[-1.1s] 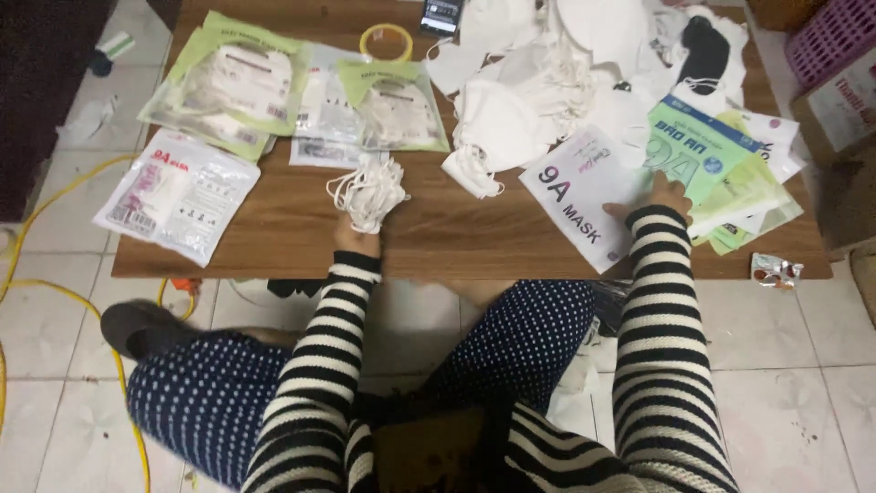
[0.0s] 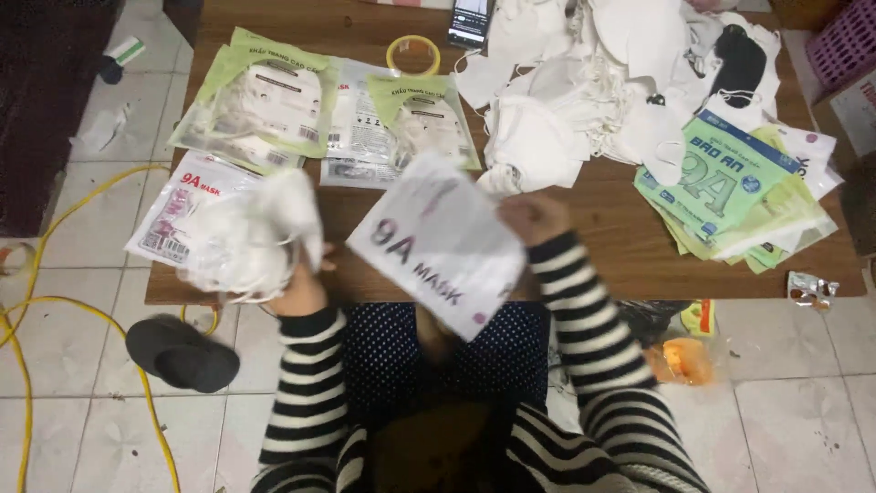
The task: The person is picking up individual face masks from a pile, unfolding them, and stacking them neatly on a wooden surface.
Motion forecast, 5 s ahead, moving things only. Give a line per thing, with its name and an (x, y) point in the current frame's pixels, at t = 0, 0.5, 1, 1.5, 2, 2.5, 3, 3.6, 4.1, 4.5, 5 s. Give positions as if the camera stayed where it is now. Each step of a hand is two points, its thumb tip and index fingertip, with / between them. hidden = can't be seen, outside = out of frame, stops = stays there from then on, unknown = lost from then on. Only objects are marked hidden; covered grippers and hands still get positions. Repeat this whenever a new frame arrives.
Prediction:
bundle of white face masks: (256, 238) (403, 273) (513, 286) (535, 281) (440, 300) (439, 288) (433, 277) hidden hidden hidden hidden
white 9A MASK pouch: (438, 244) (394, 246) (393, 255) (385, 256) (390, 265) (385, 264) (386, 259) (429, 303) (354, 124) (373, 109) (373, 109)
white folded face mask: (534, 138) (534, 138) (534, 138) (534, 138) (534, 138) (534, 138) (534, 138) (534, 138) (534, 138) (534, 138) (535, 160)
left hand: (294, 240)/(284, 234) (406, 288)/(397, 274) (456, 297)/(434, 258) (441, 282)/(428, 280) (446, 268)/(453, 260) (406, 269)/(410, 256) (436, 287)/(433, 253) (389, 312)/(386, 285) (334, 165)/(328, 154) (381, 217)/(334, 197) (416, 265)/(405, 242)
right hand: (504, 214)/(501, 214) (482, 274)/(463, 209) (517, 289)/(531, 267) (527, 279)/(556, 245) (445, 302)/(457, 280) (447, 288)/(443, 269) (437, 294)/(438, 286) (459, 264)/(462, 249) (519, 249)/(519, 239) (545, 198)/(554, 189) (537, 190)/(563, 168)

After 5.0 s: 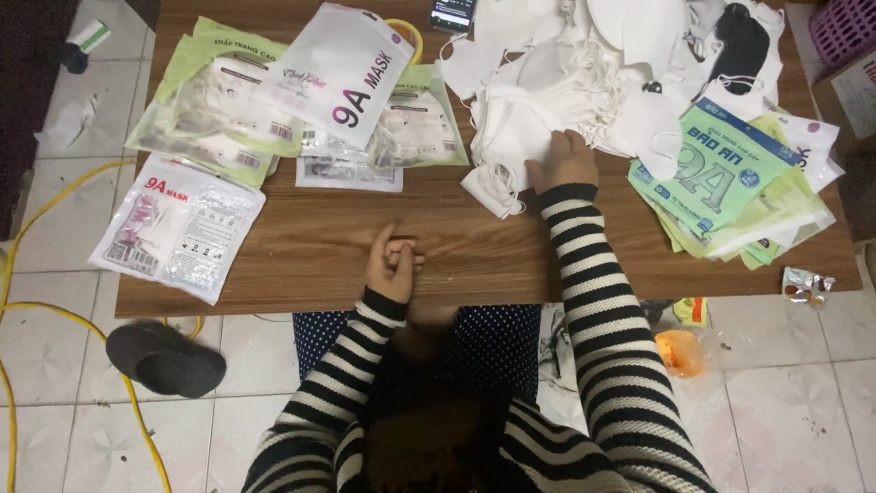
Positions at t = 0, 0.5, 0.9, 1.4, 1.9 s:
white folded face mask: (527, 130) (472, 228) (443, 251) (451, 258) (397, 264)
white folded face mask: hidden (478, 219) (449, 246) (445, 249) (446, 254)
left hand: (404, 248)/(391, 224) (402, 229)/(404, 217) (423, 236)/(423, 224) (424, 248)/(408, 225) (362, 251)/(371, 239)
right hand: (529, 162)/(557, 136) (497, 217)/(509, 201) (454, 233)/(464, 224) (487, 242)/(491, 232) (446, 239)/(459, 222)

